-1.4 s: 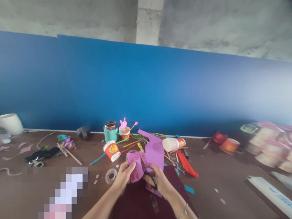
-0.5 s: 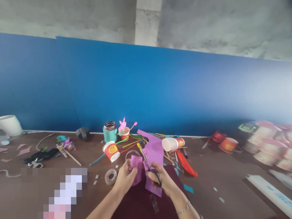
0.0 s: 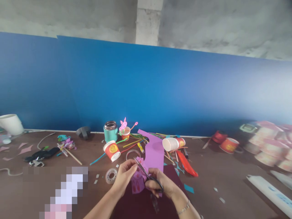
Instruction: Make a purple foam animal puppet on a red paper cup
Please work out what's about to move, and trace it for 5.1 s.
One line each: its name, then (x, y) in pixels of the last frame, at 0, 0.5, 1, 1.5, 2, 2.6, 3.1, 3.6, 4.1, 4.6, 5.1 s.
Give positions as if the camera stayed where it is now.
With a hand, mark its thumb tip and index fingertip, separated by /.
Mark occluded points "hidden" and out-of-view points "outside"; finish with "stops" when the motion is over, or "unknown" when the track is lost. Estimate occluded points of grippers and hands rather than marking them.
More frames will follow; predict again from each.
black-handled scissors: (147, 174) (149, 169) (149, 169) (142, 177) (140, 176) (142, 175) (144, 173) (148, 169) (143, 174) stops
purple foam eye cutout: (139, 162) (139, 165) (132, 156) (133, 154) (137, 163) (136, 162) (135, 162) (140, 168) (136, 163) stops
left hand: (139, 164)/(139, 166) (142, 168)/(140, 166) (132, 158)/(131, 162) (132, 158)/(130, 164) (135, 163)/(134, 169) (137, 164)/(134, 169) (136, 163)/(135, 169) (141, 166)/(137, 170) (138, 164)/(134, 170) stops
right hand: (146, 185)/(142, 180) (145, 175)/(146, 176) (143, 172)/(144, 173) (134, 182)/(138, 184) (131, 179)/(133, 180) (133, 175)/(135, 177) (135, 173)/(137, 175) (141, 169)/(143, 171) (134, 178)/(137, 179) (133, 178)/(136, 178) (134, 176)/(138, 178)

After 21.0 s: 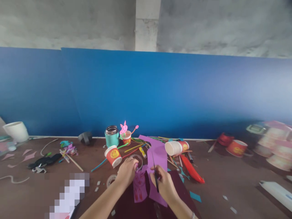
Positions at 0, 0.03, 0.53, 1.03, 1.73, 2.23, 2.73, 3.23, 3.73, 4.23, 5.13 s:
black-handled scissors: (155, 172) (155, 172) (155, 173) (157, 172) (158, 172) (150, 180) stops
purple foam eye cutout: (145, 168) (145, 168) (145, 168) (145, 170) (148, 175) (142, 169) stops
left hand: (134, 164)/(138, 164) (134, 164)/(138, 163) (140, 193)/(134, 180) (145, 172)/(144, 170) (148, 174)/(145, 178) (141, 168)/(139, 174) (141, 168)/(139, 174) (142, 168)/(139, 175) (142, 167)/(140, 174) stops
right hand: (151, 173)/(151, 172) (151, 174)/(150, 172) (151, 175)/(151, 173) (152, 174)/(152, 171) (150, 175)/(152, 168) (142, 188)/(144, 184) (142, 185)/(146, 187) (143, 183)/(147, 186) (142, 184)/(147, 186) stops

